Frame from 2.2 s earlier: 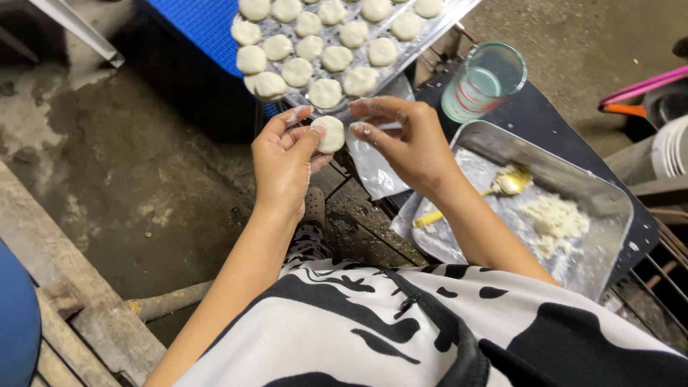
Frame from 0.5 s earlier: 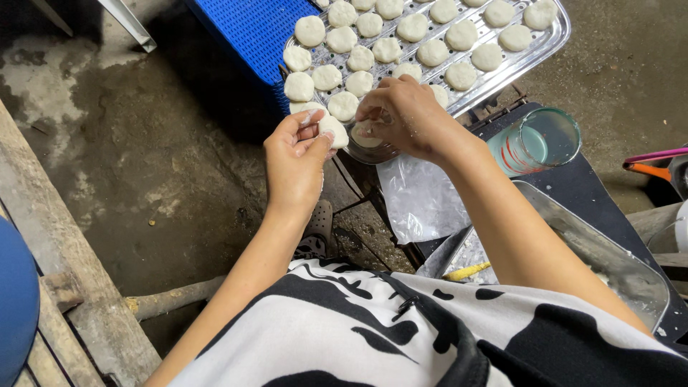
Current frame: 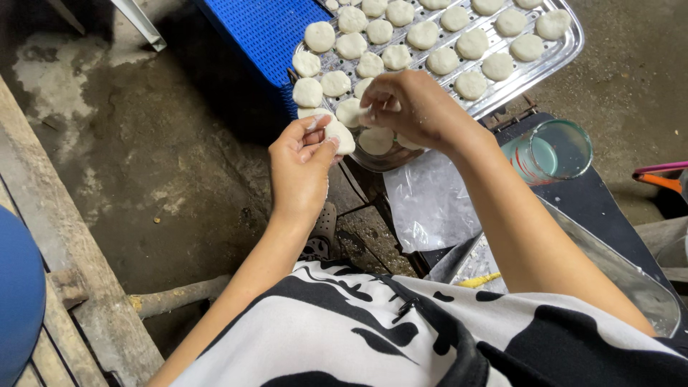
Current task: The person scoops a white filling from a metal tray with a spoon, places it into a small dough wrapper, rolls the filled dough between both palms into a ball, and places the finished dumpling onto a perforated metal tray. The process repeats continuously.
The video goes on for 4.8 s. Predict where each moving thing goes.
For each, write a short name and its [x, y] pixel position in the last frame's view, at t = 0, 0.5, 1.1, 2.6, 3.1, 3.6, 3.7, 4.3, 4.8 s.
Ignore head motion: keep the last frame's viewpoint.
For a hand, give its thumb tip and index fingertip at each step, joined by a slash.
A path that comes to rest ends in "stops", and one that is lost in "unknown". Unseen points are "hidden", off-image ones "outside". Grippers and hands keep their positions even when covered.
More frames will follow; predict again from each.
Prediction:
white dough disc: [340, 138] [349, 135] [315, 107] [304, 97] [308, 98] [313, 99] [311, 100] [306, 104] [304, 102]
white dough disc: [350, 112] [350, 112] [350, 112] [350, 112] [350, 112] [364, 114] [363, 117] [366, 123] [364, 111]
left hand: [334, 141]/[329, 118] [344, 137]/[340, 115] [306, 107]/[302, 93] [295, 95]/[293, 83] [297, 94]/[296, 83] [302, 97]/[299, 85] [300, 98]/[297, 86] [296, 100]/[295, 89] [294, 99]/[292, 87]
right hand: [367, 121]/[370, 106] [353, 94]/[341, 68] [350, 98]/[343, 83] [366, 82]/[352, 58] [375, 128]/[357, 94] [364, 135]/[363, 108] [369, 129]/[363, 112] [360, 113]/[351, 85] [354, 108]/[346, 75]

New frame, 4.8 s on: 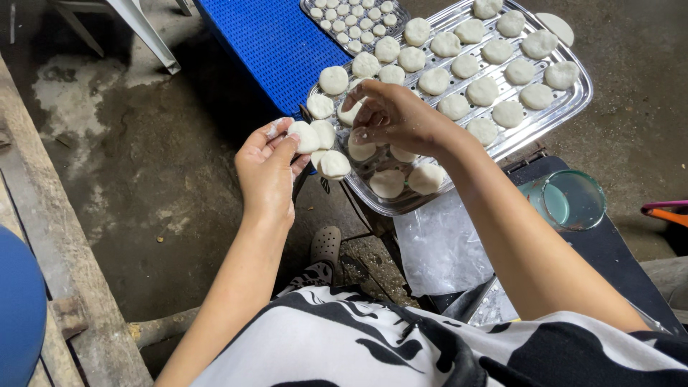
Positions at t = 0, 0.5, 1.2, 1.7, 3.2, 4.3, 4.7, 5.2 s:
white dough disc: [303, 137] [304, 139] [301, 138] [322, 145] [349, 180] [366, 189] stops
white dough disc: [387, 183] [387, 183] [387, 183] [387, 183] [371, 156] [362, 154] stops
white dough disc: [361, 146] [355, 143] [353, 139] [344, 133] stops
left hand: [293, 134]/[292, 123] [294, 137]/[293, 125] [292, 135]/[291, 124] [317, 144]/[312, 127] [347, 185]/[340, 163] [362, 197]/[352, 180] [363, 193]/[351, 178] [378, 191]/[381, 177]
right hand: [352, 143]/[343, 111] [359, 134]/[348, 116] [359, 151]/[336, 107] [371, 140]/[357, 101] [371, 143]/[365, 132] [392, 169]/[376, 153] [388, 177]/[377, 160] [437, 186]/[432, 175]

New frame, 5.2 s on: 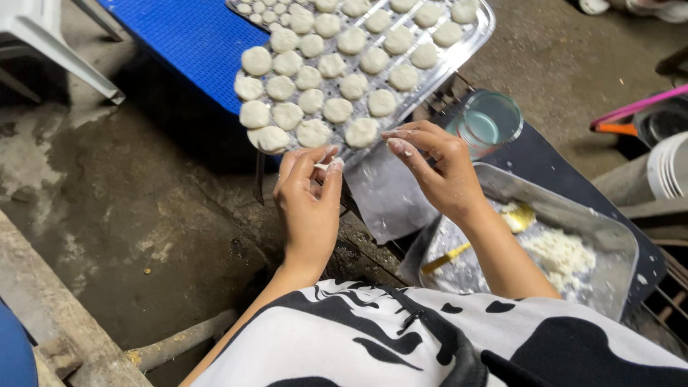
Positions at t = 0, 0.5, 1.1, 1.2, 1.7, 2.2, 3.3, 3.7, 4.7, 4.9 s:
white dough disc: [328, 166] [313, 161] stops
gold spoon: [480, 241] [480, 241] [525, 241] [531, 241] [516, 240] [501, 239] [576, 265] [558, 259] [557, 267] [531, 256]
left hand: [339, 165]/[338, 152] [461, 220]/[465, 205] [526, 226]/[548, 213] [523, 229]/[540, 223] [548, 240]/[548, 226] [463, 233]/[461, 234] [542, 257]/[551, 256] [521, 254]/[528, 246] [524, 260]/[536, 255] [503, 253]/[510, 246]
right hand: [392, 146]/[387, 138] [522, 213]/[520, 198] [559, 261]/[590, 228] [560, 263]/[586, 226] [557, 265]/[564, 237] [626, 262]/[644, 241] [682, 269]/[671, 240] [664, 276]/[659, 248] [619, 292]/[641, 267] [600, 302]/[595, 260]

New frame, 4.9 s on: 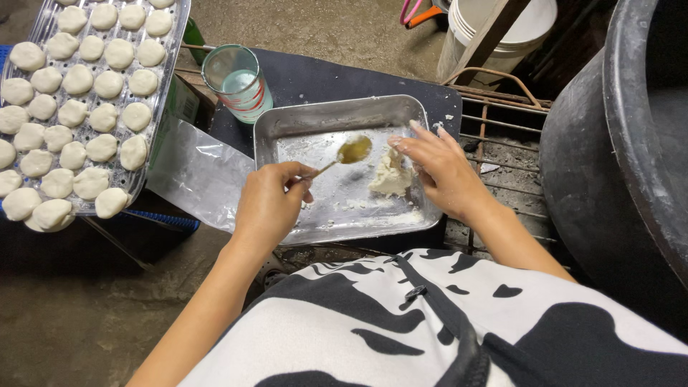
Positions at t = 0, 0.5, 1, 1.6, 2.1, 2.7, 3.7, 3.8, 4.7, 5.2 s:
gold spoon: [320, 172] [306, 175] [300, 186] stops
small lump of white dough: [393, 159] [382, 161] [402, 151] [352, 150] [334, 160] [342, 156] [367, 149] [364, 147] [356, 136] [384, 190]
left hand: [305, 183]/[313, 174] [321, 171]/[319, 156] [374, 193]/[366, 176] [343, 150]/[350, 146] [315, 159]/[327, 160] [329, 154]/[335, 153] [264, 80]/[247, 75] [265, 72]/[249, 103] [391, 197]/[381, 145] [261, 189]/[241, 138]
right hand: [424, 171]/[391, 141] [411, 175]/[372, 162] [402, 165]/[388, 149] [371, 152]/[361, 135] [365, 163]/[365, 151] [365, 137]/[356, 118] [389, 98]/[352, 99] [393, 102]/[343, 98] [405, 89]/[335, 83] [356, 139]/[363, 86]

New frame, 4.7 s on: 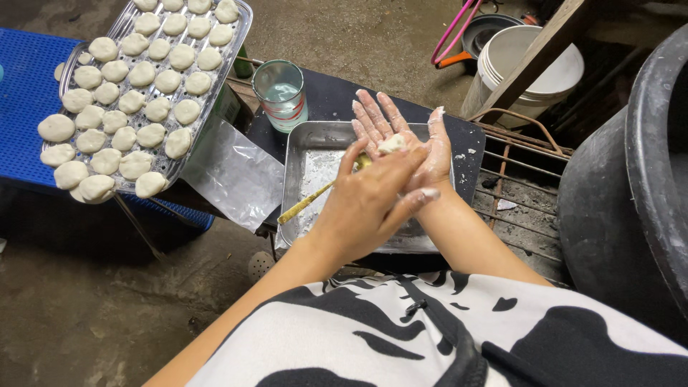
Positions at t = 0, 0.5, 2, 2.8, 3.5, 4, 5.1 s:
small lump of white dough: [391, 144] [412, 197] hidden hidden hidden hidden hidden
left hand: [428, 196]/[423, 148] [300, 179]/[291, 130] [483, 163]/[464, 101] [482, 140]/[475, 82] [463, 141]/[453, 78] [475, 138]/[461, 67] [506, 198]/[494, 123]
right hand: [443, 106]/[378, 93] [393, 145]/[404, 99] [467, 125]/[412, 102] [418, 135]/[372, 117] [430, 135]/[380, 116] [420, 130]/[364, 115] [442, 136]/[388, 124]

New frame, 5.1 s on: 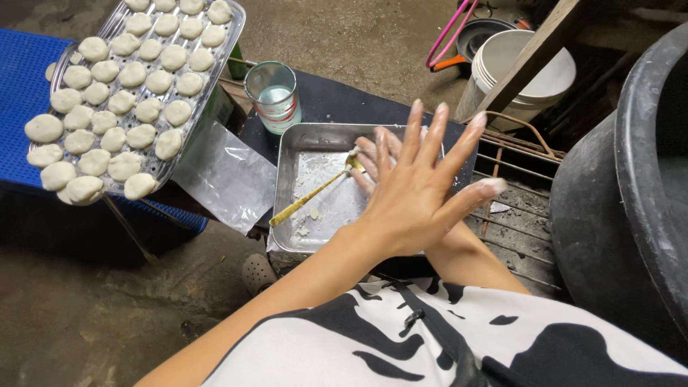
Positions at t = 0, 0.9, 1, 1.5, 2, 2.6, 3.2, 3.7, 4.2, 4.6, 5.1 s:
small lump of white dough: hidden hidden hidden hidden hidden hidden hidden hidden [356, 192] [376, 161] [360, 140]
left hand: [492, 193]/[479, 120] [458, 153]/[441, 81] [440, 146]/[421, 77] [467, 163]/[457, 91] [485, 180]/[479, 105] [478, 169]/[466, 95] [479, 174]/[473, 100] [468, 202]/[455, 129] [375, 135]/[346, 88] [373, 177]/[372, 146] [358, 143]/[353, 122]
right hand: [430, 134]/[377, 124] [399, 141]/[349, 127] [407, 136]/[357, 119] [412, 142]/[364, 123] [417, 138]/[371, 121] [397, 134]/[363, 115] [400, 125]/[349, 117] [434, 123]/[376, 111] [372, 152]/[337, 162] [381, 149]/[370, 142] [389, 129]/[368, 135]

